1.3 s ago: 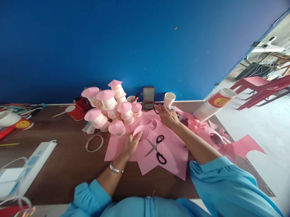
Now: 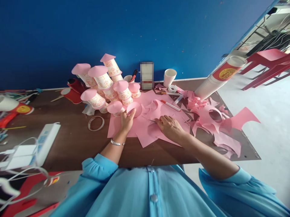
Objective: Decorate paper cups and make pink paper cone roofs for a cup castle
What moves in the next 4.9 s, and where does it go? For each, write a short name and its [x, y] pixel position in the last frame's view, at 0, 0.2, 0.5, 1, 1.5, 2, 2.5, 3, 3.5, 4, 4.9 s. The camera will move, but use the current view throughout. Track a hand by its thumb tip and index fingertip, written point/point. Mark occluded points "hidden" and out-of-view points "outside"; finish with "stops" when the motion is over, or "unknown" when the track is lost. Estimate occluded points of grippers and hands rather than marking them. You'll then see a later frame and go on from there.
pink paper circle: [134, 110] [133, 109] [136, 109] [129, 108] [132, 109] [141, 111] [145, 116] [146, 114] [141, 113] stops
black-handled scissors: hidden hidden [165, 127] hidden hidden hidden [171, 117] [167, 118] [164, 120] [162, 119] [155, 121]
left hand: [136, 108]/[135, 111] [135, 108]/[134, 110] [136, 109]/[136, 113] [130, 107]/[127, 106] [135, 109]/[131, 107] [144, 111]/[143, 110] [140, 114]/[146, 111] [137, 107]/[140, 108] [140, 112]/[139, 114] [140, 111]/[138, 113] [139, 111]/[137, 116]
right hand: [161, 123]/[157, 122] [162, 123]/[160, 123] [169, 127]/[168, 128] [154, 115]/[156, 109] [166, 103]/[165, 103] [159, 107]/[160, 107] [152, 113]/[151, 121] [151, 114]/[154, 120] [169, 120]/[168, 119] [171, 124]/[166, 119] [157, 127]/[153, 123]

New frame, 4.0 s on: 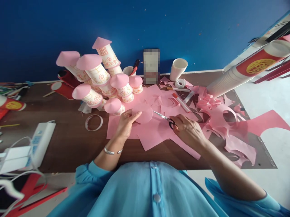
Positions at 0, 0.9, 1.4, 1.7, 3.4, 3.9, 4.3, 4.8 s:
pink paper circle: [143, 113] [142, 112] [144, 113] [144, 113] [142, 113] [140, 113] [141, 115] [147, 120]
black-handled scissors: [167, 119] [160, 123] [159, 124] [159, 124] [162, 123] [180, 114] stops
left hand: [142, 112]/[140, 114] [142, 111]/[139, 117] [144, 112]/[142, 116] [143, 113]/[142, 116] [141, 111]/[140, 114] [140, 111]/[141, 111] [140, 111]/[143, 112] [146, 115]/[147, 116]
right hand: [177, 125]/[171, 119] [161, 131]/[157, 124] [160, 131]/[156, 124] [161, 131]/[156, 125] [164, 129]/[160, 124] [186, 119]/[184, 114] [186, 120]/[180, 114] [151, 125]/[154, 127]

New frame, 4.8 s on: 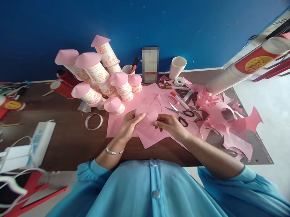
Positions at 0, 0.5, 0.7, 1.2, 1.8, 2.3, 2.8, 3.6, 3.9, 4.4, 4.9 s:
pink paper circle: [147, 118] [149, 124] [148, 125] stops
white and blue glue stick: [188, 95] [188, 95] [188, 95] [188, 95] [188, 95] [188, 95] [189, 90] [152, 116] [150, 114] [155, 113] [156, 109]
clear glue stick cap: hidden hidden hidden hidden hidden hidden hidden [153, 110] [142, 109] [143, 113] [139, 117]
left hand: [145, 113]/[146, 115] [143, 128]/[135, 136] [136, 127]/[133, 131] [145, 129]/[147, 127] [149, 120]/[151, 116] [135, 128]/[137, 124] [143, 122]/[147, 118] [152, 116]/[151, 106] [147, 112]/[146, 108] [147, 115]/[145, 109] [150, 118]/[147, 111]
right hand: [151, 123]/[154, 126] [156, 123]/[160, 129] [156, 123]/[160, 127] [160, 120]/[158, 120] [183, 83]/[181, 82] [191, 96]/[185, 94] [186, 90]/[184, 87] [152, 116]/[150, 114] [153, 119]/[150, 121] [157, 114]/[154, 111] [161, 114]/[158, 110]

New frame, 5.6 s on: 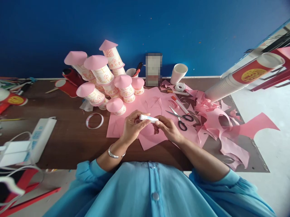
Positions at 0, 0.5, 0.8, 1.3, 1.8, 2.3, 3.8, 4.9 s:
white and blue glue stick: [149, 119] [149, 119] [150, 121] [149, 120] [156, 115] [156, 120] [157, 119] [151, 123]
left hand: [151, 120]/[149, 117] [151, 120]/[150, 117] [154, 122]/[152, 119] [153, 121]/[150, 120] [149, 122]/[146, 111] [139, 125]/[143, 125] [142, 131]/[145, 130] [142, 131]/[145, 130]
right hand: [156, 121]/[154, 126] [156, 121]/[154, 128] [158, 117]/[160, 133] [154, 123]/[153, 127] [162, 115]/[159, 113] [155, 121]/[154, 121] [153, 120]/[154, 119] [150, 124]/[149, 124]

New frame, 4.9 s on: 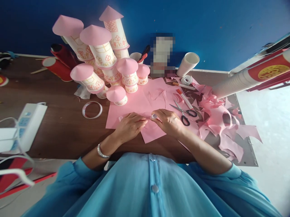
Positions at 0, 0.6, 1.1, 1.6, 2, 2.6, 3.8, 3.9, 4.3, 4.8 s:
pink paper circle: [149, 122] [150, 121] [151, 120] [159, 125] stops
white and blue glue stick: [154, 116] [156, 113] [164, 108] [169, 109] [156, 118] [155, 115] [157, 121] [161, 116] [161, 113] [158, 119]
clear glue stick cap: hidden hidden hidden hidden [123, 120] [123, 120] [123, 120] [122, 120] [120, 119] [145, 119]
left hand: [144, 124]/[147, 123] [144, 123]/[147, 123] [144, 123]/[147, 123] [145, 121]/[147, 113] [157, 121]/[158, 112] [155, 118]/[156, 110] [155, 125]/[157, 111] [144, 123]/[147, 107] [120, 121]/[123, 117] [148, 123]/[143, 118]
right hand: [153, 117]/[152, 117] [155, 114]/[154, 113] [162, 109]/[162, 108] [174, 108]/[168, 104] [164, 113]/[157, 118] [162, 116]/[158, 112] [163, 118]/[157, 116] [165, 115]/[160, 114] [166, 113]/[161, 113] [162, 119]/[158, 116]

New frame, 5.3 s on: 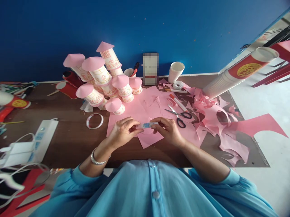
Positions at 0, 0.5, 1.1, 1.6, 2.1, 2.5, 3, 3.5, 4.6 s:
pink paper circle: [147, 128] [147, 128] [147, 128] [152, 119] [150, 115] [148, 116] [148, 112] [149, 114] [152, 114]
white and blue glue stick: [149, 125] [170, 102] [174, 98] stops
clear glue stick cap: [140, 126] [161, 101] [168, 96] stops
left hand: [143, 130]/[140, 127] [140, 123]/[142, 114] [143, 127]/[145, 114] [142, 127]/[145, 118] [148, 123]/[144, 112] [147, 112]/[142, 114] [146, 115]/[142, 119] [149, 118]/[144, 121] [152, 118]/[147, 123]
right hand: [151, 124]/[149, 124] [171, 105]/[172, 102] [176, 100]/[175, 96] [152, 125]/[153, 119] [151, 121]/[156, 122] [149, 122]/[155, 124] [152, 119]/[155, 120] [151, 119]/[155, 121] [152, 120]/[155, 115]

